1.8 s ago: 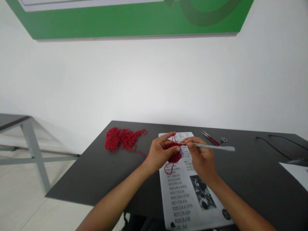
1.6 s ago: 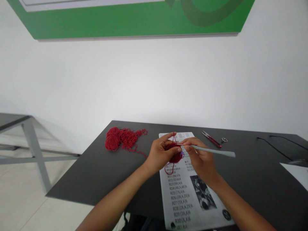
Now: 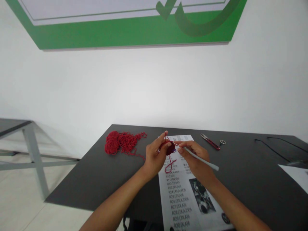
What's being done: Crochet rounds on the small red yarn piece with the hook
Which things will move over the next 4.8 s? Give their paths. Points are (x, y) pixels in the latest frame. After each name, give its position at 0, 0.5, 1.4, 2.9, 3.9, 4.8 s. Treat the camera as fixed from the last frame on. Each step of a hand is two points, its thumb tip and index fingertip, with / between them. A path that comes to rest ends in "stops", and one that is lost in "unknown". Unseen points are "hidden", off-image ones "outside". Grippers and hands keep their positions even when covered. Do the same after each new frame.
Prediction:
grey-handled crochet hook: (194, 155) (195, 149) (198, 163) (194, 151) (203, 151) (185, 169)
small red crochet piece: (169, 148) (167, 148) (172, 155) (171, 157) (173, 155) (172, 153)
left hand: (168, 143)/(168, 132) (169, 142)/(167, 134) (174, 146)/(173, 141) (175, 151)/(174, 143) (180, 150)/(176, 141) (179, 148)/(175, 137)
right hand: (178, 147)/(178, 147) (186, 142)/(182, 147) (179, 153)/(174, 150) (189, 143)/(187, 147) (185, 147)/(182, 148) (178, 158)/(172, 152)

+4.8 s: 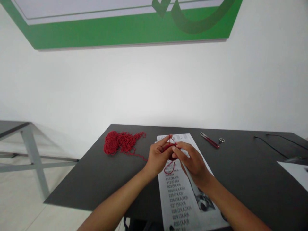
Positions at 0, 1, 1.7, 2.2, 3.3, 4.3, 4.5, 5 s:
grey-handled crochet hook: (183, 167) (193, 146) (194, 166) (197, 162) (195, 154) (201, 152) (202, 155) (195, 164)
left hand: (178, 147)/(174, 136) (171, 144)/(169, 135) (174, 145)/(175, 141) (169, 145)/(170, 137) (178, 150)/(175, 140) (178, 147)/(174, 140) (178, 148)/(175, 140) (173, 146)/(173, 138)
right hand: (177, 157)/(171, 151) (188, 141)/(183, 145) (176, 154)/(172, 149) (178, 154)/(177, 154) (182, 145)/(178, 144) (182, 147)/(180, 147) (181, 149)/(179, 148) (177, 153)/(174, 152)

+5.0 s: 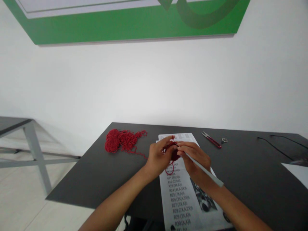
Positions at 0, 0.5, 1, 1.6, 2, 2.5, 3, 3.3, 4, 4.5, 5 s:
grey-handled crochet hook: (198, 164) (201, 162) (195, 169) (197, 164) (195, 155) (194, 157) (199, 152) (189, 169) (197, 161) (198, 156) (198, 152)
small red crochet piece: (173, 152) (174, 152) (173, 152) (172, 149) (168, 147) (166, 145) (174, 152) (173, 149) (169, 148) (166, 149) (175, 151)
left hand: (175, 146)/(176, 138) (174, 147)/(176, 139) (176, 146)/(175, 137) (173, 145)/(174, 137) (169, 139)/(170, 135) (167, 138)/(167, 134) (175, 147)/(175, 140) (176, 146)/(176, 138) (171, 141)/(171, 137) (167, 141)/(169, 139) (177, 147)/(176, 139)
right hand: (180, 152)/(176, 152) (180, 151)/(177, 151) (179, 154)/(175, 151) (179, 150)/(176, 149) (179, 146)/(176, 147) (181, 146)/(177, 147) (185, 145)/(180, 147) (178, 151)/(174, 145) (181, 150)/(177, 150) (185, 149)/(181, 151) (187, 143)/(182, 143)

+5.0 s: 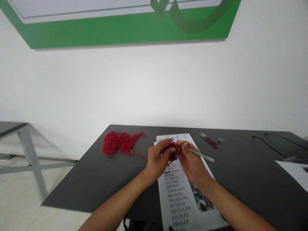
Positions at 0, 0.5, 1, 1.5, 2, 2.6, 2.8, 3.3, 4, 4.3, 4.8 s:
grey-handled crochet hook: (194, 152) (192, 159) (194, 154) (201, 146) (206, 150) (206, 151) (205, 152) (195, 164) (196, 158) (193, 152) (195, 149)
small red crochet piece: (172, 152) (172, 150) (172, 154) (175, 156) (174, 156) (173, 156) (173, 155) (171, 154) (169, 150) (165, 147) (165, 147)
left hand: (174, 148)/(173, 140) (174, 148)/(173, 136) (170, 144)/(169, 133) (174, 147)/(171, 132) (174, 146)/(171, 133) (173, 146)/(170, 133) (173, 147)/(170, 133) (171, 148)/(173, 135) (172, 148)/(166, 130) (168, 144)/(164, 129) (167, 143)/(165, 131)
right hand: (184, 144)/(179, 144) (176, 147)/(173, 147) (177, 147)/(176, 145) (186, 142)/(181, 145) (185, 146)/(182, 149) (184, 147)/(181, 149) (182, 147)/(180, 150) (177, 153)/(174, 154) (177, 148)/(174, 149) (176, 146)/(172, 146) (183, 144)/(178, 148)

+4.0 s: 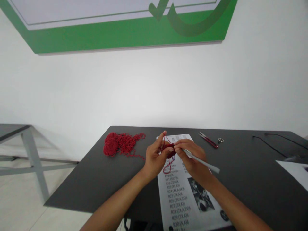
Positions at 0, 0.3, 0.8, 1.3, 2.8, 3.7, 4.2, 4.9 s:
grey-handled crochet hook: (195, 158) (192, 152) (194, 149) (190, 165) (190, 151) (201, 147) (200, 153) (182, 166)
small red crochet piece: (169, 151) (165, 147) (164, 147) (171, 153) (163, 155) (173, 156) (172, 154) (173, 152)
left hand: (172, 148)/(166, 131) (168, 144)/(164, 130) (167, 143)/(165, 132) (173, 148)/(171, 137) (163, 150)/(170, 139) (176, 151)/(174, 138) (174, 151)/(173, 138) (176, 147)/(172, 136)
right hand: (176, 149)/(174, 150) (176, 146)/(172, 147) (182, 144)/(178, 148) (176, 152)/(171, 149) (186, 147)/(183, 152) (186, 143)/(181, 145) (181, 150)/(177, 150) (176, 154)/(169, 149)

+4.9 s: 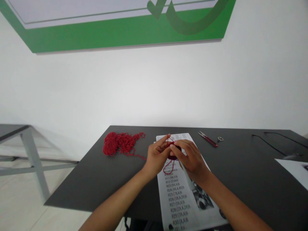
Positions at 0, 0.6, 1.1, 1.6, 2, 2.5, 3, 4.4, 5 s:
grey-handled crochet hook: (181, 165) (185, 168) (187, 157) (191, 148) (188, 166) (194, 157) (194, 157) (198, 149) (185, 165)
small red crochet piece: (172, 151) (170, 151) (164, 146) (166, 150) (171, 152) (167, 158) (161, 154) (172, 155) (172, 156)
left hand: (175, 147)/(171, 135) (173, 144)/(170, 135) (164, 139)/(161, 129) (167, 144)/(165, 133) (172, 145)/(170, 137) (169, 151)/(170, 133) (162, 147)/(170, 135) (176, 150)/(169, 132) (175, 150)/(171, 133)
right hand: (175, 153)/(168, 148) (174, 152)/(168, 148) (172, 148)/(169, 145) (181, 141)/(177, 147) (174, 150)/(169, 148) (176, 154)/(175, 156) (180, 154)/(176, 156) (180, 146)/(179, 148) (173, 154)/(168, 152)

